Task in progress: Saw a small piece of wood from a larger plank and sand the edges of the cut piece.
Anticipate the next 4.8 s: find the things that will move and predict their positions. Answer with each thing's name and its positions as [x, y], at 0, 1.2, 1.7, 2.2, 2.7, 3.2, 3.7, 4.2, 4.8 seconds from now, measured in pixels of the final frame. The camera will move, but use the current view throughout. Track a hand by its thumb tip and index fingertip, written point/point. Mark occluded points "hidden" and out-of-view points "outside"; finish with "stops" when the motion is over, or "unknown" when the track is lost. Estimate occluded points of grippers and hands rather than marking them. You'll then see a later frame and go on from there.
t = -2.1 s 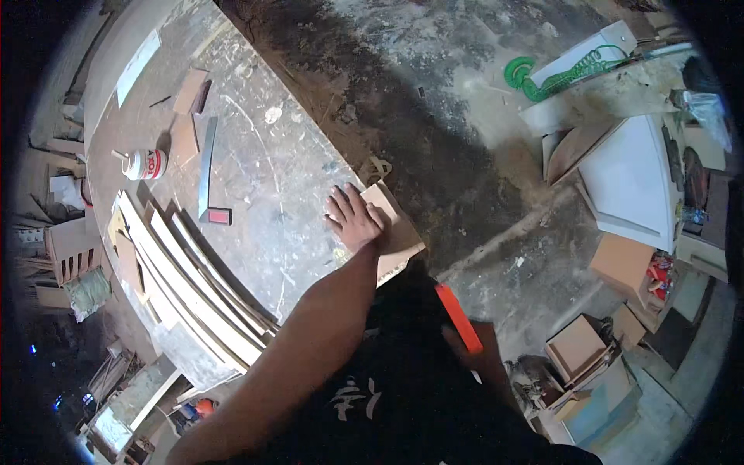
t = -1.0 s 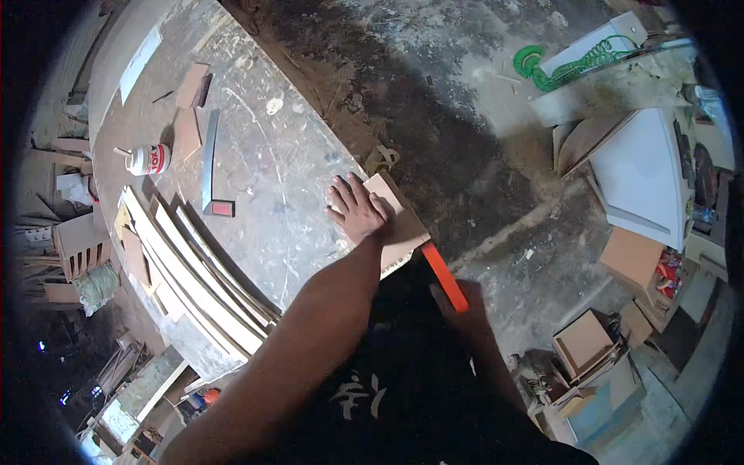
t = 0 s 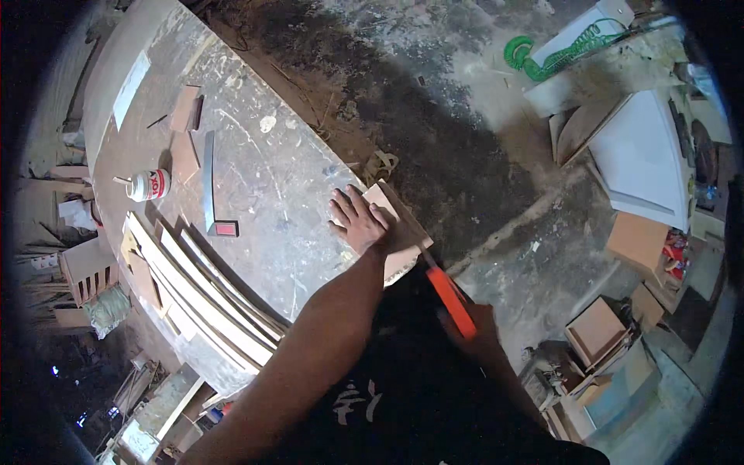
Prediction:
hand saw with orange handle: [435, 273] [431, 265] [452, 287] [431, 260] [445, 289] [438, 253] [450, 283] [433, 253] [457, 289]
right hand: [440, 311]/[452, 310] [442, 307]/[452, 310] [449, 323]/[460, 324] [436, 300]/[443, 300] [446, 322]/[458, 326] [444, 298]/[455, 300] [453, 318]/[463, 320] [444, 299]/[453, 304] [456, 326]/[467, 327]

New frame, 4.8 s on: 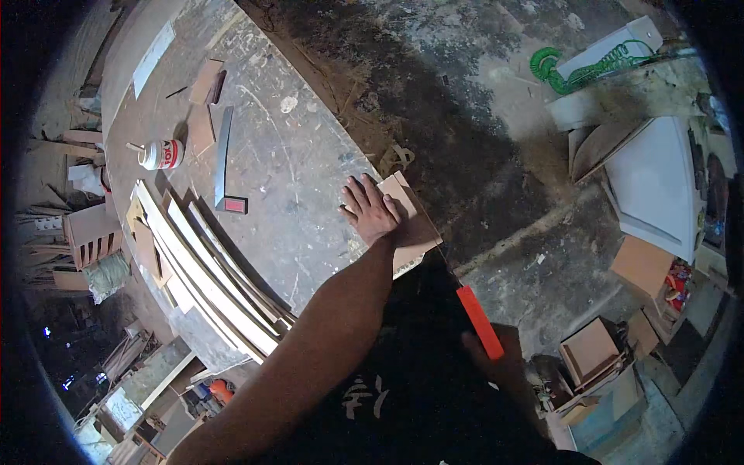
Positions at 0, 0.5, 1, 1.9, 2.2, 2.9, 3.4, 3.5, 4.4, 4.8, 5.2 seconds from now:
hand saw with orange handle: [463, 291] [441, 253] [463, 288] [442, 268] [450, 259] [446, 262] [454, 285] [443, 255] [458, 291] [448, 259] [438, 260]
right hand: [457, 328]/[468, 331] [447, 299]/[457, 306] [460, 325]/[470, 330] [451, 313]/[460, 315] [450, 306]/[458, 302] [451, 308]/[460, 311] [455, 321]/[461, 320] [444, 301]/[452, 299] [455, 329]/[461, 317] [447, 308]/[456, 303] [441, 304]/[450, 295]

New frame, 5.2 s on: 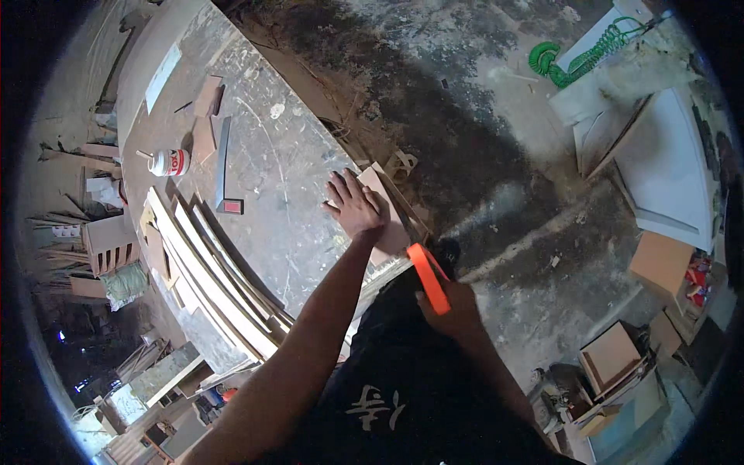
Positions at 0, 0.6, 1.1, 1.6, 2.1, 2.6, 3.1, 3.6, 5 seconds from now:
hand saw with orange handle: [416, 252] [425, 252] [423, 264] [432, 260] [413, 244] [417, 240] [411, 224] [415, 228] [396, 198]
right hand: [421, 298]/[432, 289] [429, 302]/[440, 305] [428, 315]/[446, 321] [433, 309]/[447, 317] [418, 297]/[436, 306] [422, 288]/[441, 299] [416, 266]/[435, 277] [420, 270]/[437, 281] [387, 214]/[404, 221]

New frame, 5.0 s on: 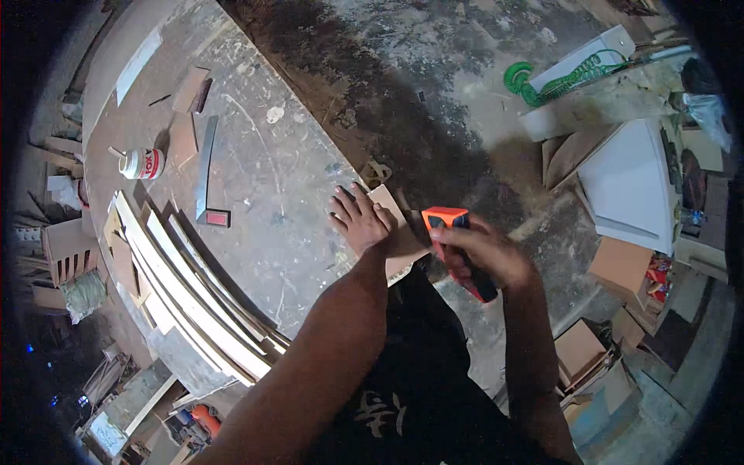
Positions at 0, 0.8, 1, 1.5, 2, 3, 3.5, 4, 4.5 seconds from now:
hand saw with orange handle: [439, 223] [483, 223] [492, 237] [498, 275] [489, 280] [517, 297] [610, 224] [601, 280] [583, 327]
small narrow wood strip: hidden hidden hidden [407, 255] [407, 255] [461, 244] [580, 251] [580, 305] [557, 346]
left hand: [375, 207]/[351, 185] [375, 206]/[350, 185] [373, 205]/[348, 184] [347, 205]/[320, 188] [427, 287]/[432, 279] [456, 259]/[456, 253] [573, 278]/[571, 238] [576, 336]/[573, 311] [540, 375]/[534, 370]
right hand: [433, 239]/[443, 244] [478, 241]/[484, 253] [491, 254]/[494, 262] [502, 288]/[496, 291] [477, 309]/[483, 301] [504, 332]/[509, 327] [589, 261]/[595, 253] [585, 305]/[595, 292] [564, 349]/[569, 337]

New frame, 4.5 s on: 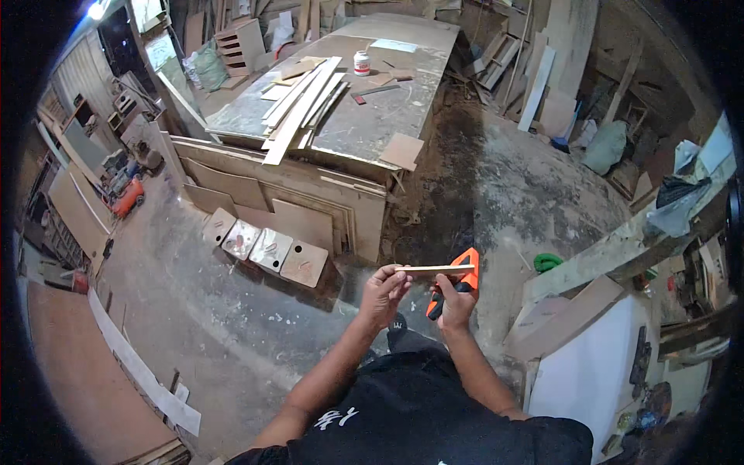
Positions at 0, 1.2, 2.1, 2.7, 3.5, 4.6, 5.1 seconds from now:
hand saw with orange handle: [470, 257] [489, 193] [474, 177] [443, 126] [487, 130] [503, 147] [505, 149]
small narrow wood strip: [435, 270] [389, 226] [386, 180] [416, 143] [450, 146] [461, 148] [459, 153]
left hand: [400, 274]/[399, 267] [384, 202]/[388, 202] [394, 163]/[397, 166] [415, 143]/[416, 143] [451, 147]/[452, 144] [463, 154]/[465, 146] [458, 154]/[458, 150]
right hand: [439, 277]/[451, 268] [475, 222]/[483, 226] [452, 196]/[460, 201] [422, 146]/[430, 147] [458, 148]/[468, 150] [485, 162]/[493, 164] [487, 167]/[495, 166]

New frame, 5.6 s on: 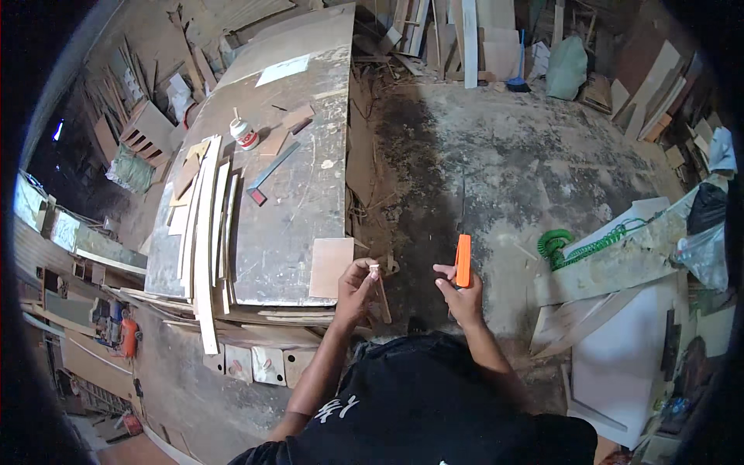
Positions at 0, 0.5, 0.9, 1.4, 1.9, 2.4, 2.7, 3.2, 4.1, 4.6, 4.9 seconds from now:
hand saw with orange handle: [463, 232] [383, 232] [293, 220] [276, 236] stops
small narrow wood strip: [381, 294] [332, 302] [267, 334] [247, 360] [265, 328] [323, 284] [368, 271] [429, 234] [405, 134] [373, 118] [343, 125]
dark sanding block: [301, 126] [301, 126] [301, 126] [301, 126] [301, 126] [301, 126] [301, 126] [301, 126] [307, 123] [328, 125] [332, 117]
left hand: [378, 271]/[377, 264] [325, 279]/[327, 278] [253, 315]/[255, 314] [228, 342]/[231, 342] [252, 303]/[251, 297] [309, 257]/[316, 250] [352, 246]/[356, 235] [412, 212]/[412, 204] [302, 136]/[299, 129] [337, 135]/[331, 136] [343, 131]/[337, 131]
right hand: [440, 279]/[450, 278] [374, 281]/[388, 280] [283, 272]/[290, 262] [270, 289]/[269, 272] [276, 292]/[274, 281] [322, 291]/[325, 287] [362, 280]/[370, 272] [426, 240]/[429, 242] [402, 136]/[401, 136] [367, 129]/[374, 126] [346, 137]/[343, 131]

